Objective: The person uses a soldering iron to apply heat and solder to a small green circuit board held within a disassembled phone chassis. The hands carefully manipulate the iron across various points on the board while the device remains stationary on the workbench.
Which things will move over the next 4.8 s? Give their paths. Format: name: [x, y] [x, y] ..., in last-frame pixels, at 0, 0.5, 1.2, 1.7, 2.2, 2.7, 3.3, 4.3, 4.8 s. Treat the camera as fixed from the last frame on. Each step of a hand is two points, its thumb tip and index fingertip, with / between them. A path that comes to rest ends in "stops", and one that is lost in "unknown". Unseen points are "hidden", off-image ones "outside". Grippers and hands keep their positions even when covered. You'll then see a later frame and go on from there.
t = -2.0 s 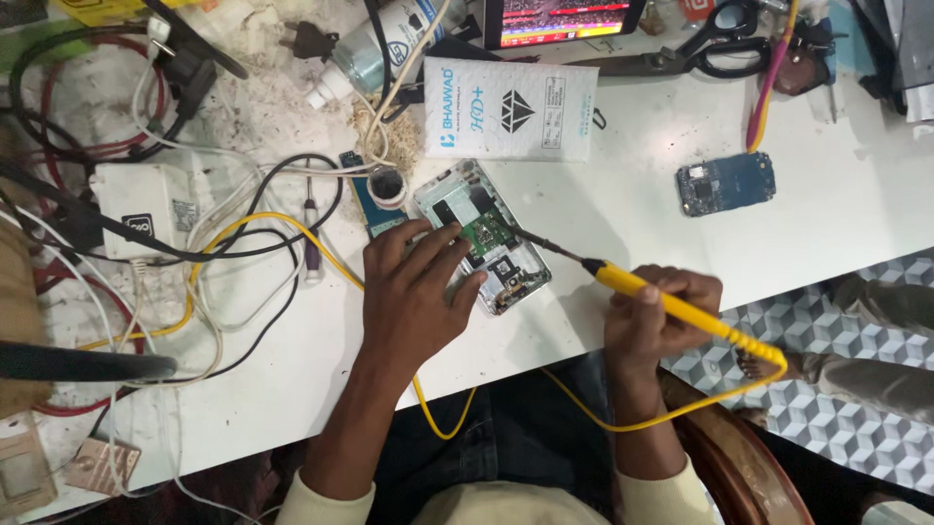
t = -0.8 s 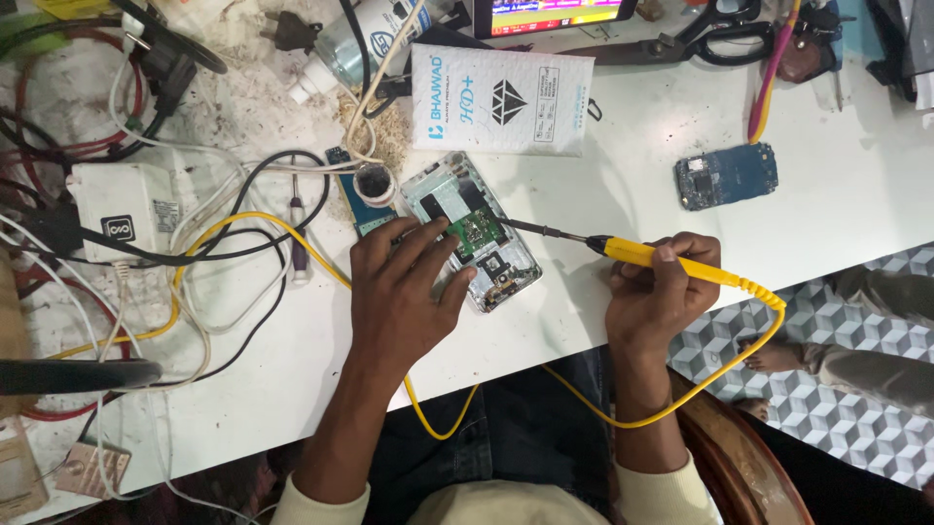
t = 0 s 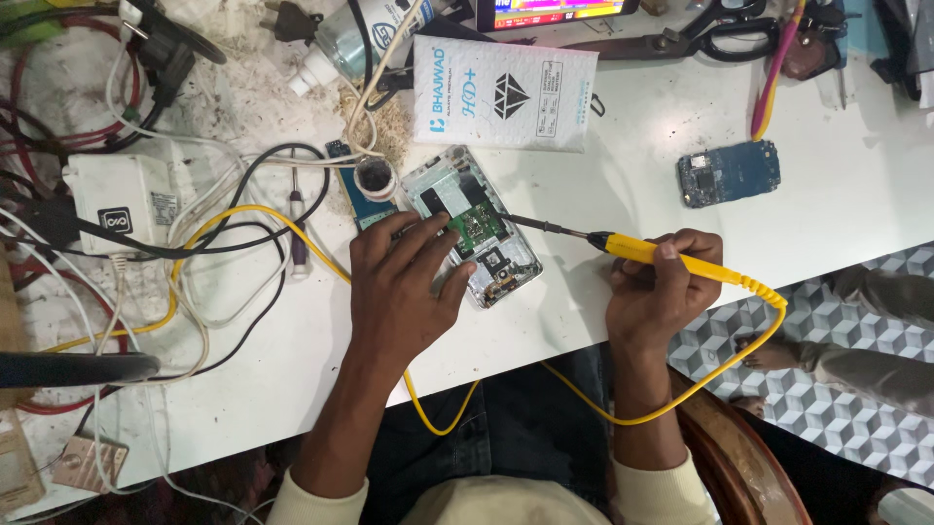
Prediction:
yellow soldering iron: [645, 252] [648, 259] [641, 259] [621, 284] [615, 259] [640, 239] [646, 281] stops
left hand: [468, 267]/[453, 235] [459, 263]/[452, 235] [458, 264]/[450, 238] [454, 265]/[450, 244] [461, 267]/[451, 250] [457, 263]/[452, 252] [445, 275]/[459, 252] [464, 273]/[455, 235] [463, 273]/[455, 237]
right hand: [665, 245]/[673, 244] [676, 252]/[682, 248] [662, 254]/[675, 250] [639, 276]/[665, 281] [630, 240]/[656, 253] [667, 235]/[660, 230] [678, 279]/[661, 270] stops

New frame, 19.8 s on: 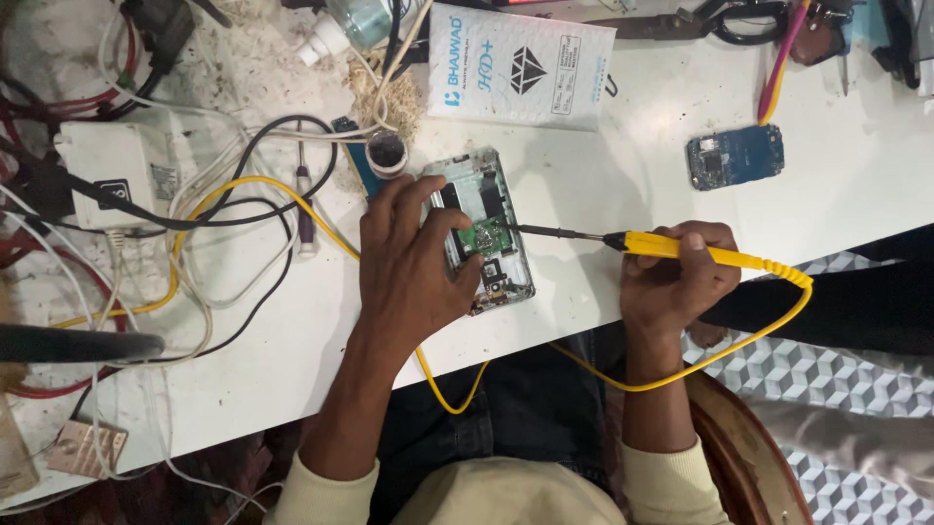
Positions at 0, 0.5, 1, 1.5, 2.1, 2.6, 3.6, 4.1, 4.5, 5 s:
yellow soldering iron: [664, 246] [667, 248] [665, 245] [677, 240] [681, 228] [679, 227] [683, 237] [674, 238] [665, 240] [666, 240]
open phone chassis with green circuit board: [479, 230] [477, 229] [476, 228] [476, 222] [477, 223] [478, 220] [480, 222] [476, 213] stops
left hand: [475, 260]/[462, 227] [473, 258]/[462, 226] [470, 257]/[461, 224] [472, 250]/[462, 202] [474, 251]/[463, 212] [474, 249]/[463, 210] [476, 248]/[464, 210] [470, 243]/[459, 209] [466, 241]/[461, 201] [475, 244]/[463, 198]
right hand: [694, 237]/[676, 238] [702, 238]/[683, 241] [700, 233]/[674, 238] [723, 238]/[687, 228] [730, 239]/[692, 216] [726, 234]/[686, 213] [733, 245]/[689, 224] [732, 250]/[689, 227] [732, 247]/[678, 228] [731, 247]/[675, 230]

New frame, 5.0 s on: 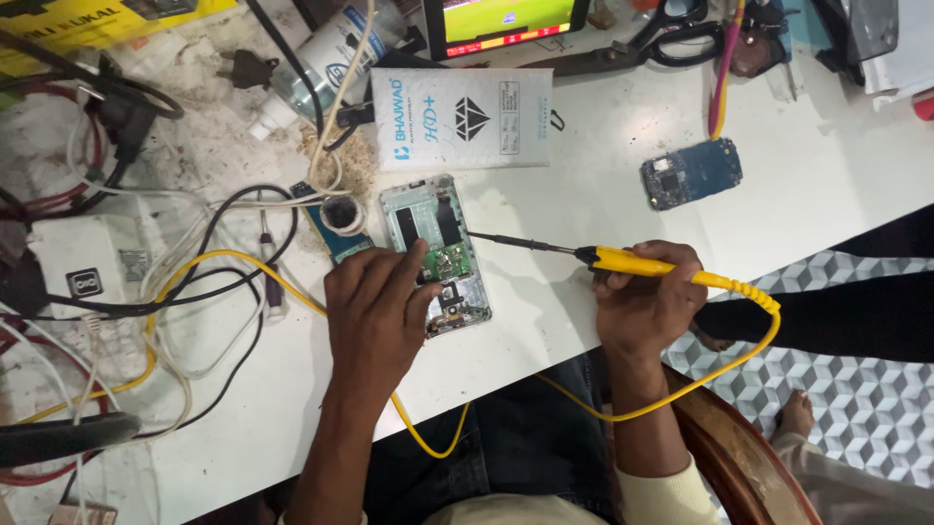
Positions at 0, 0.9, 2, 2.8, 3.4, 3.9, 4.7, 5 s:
yellow soldering iron: [633, 264] [673, 235] [631, 260] [622, 261] [616, 276] [624, 265] stops
right hand: [696, 267]/[642, 253] [691, 271]/[694, 223] [698, 257]/[642, 249] [670, 253]/[636, 250] [658, 270]/[625, 269] [661, 252]/[627, 257] [661, 246]/[625, 250] [659, 245]/[624, 248]

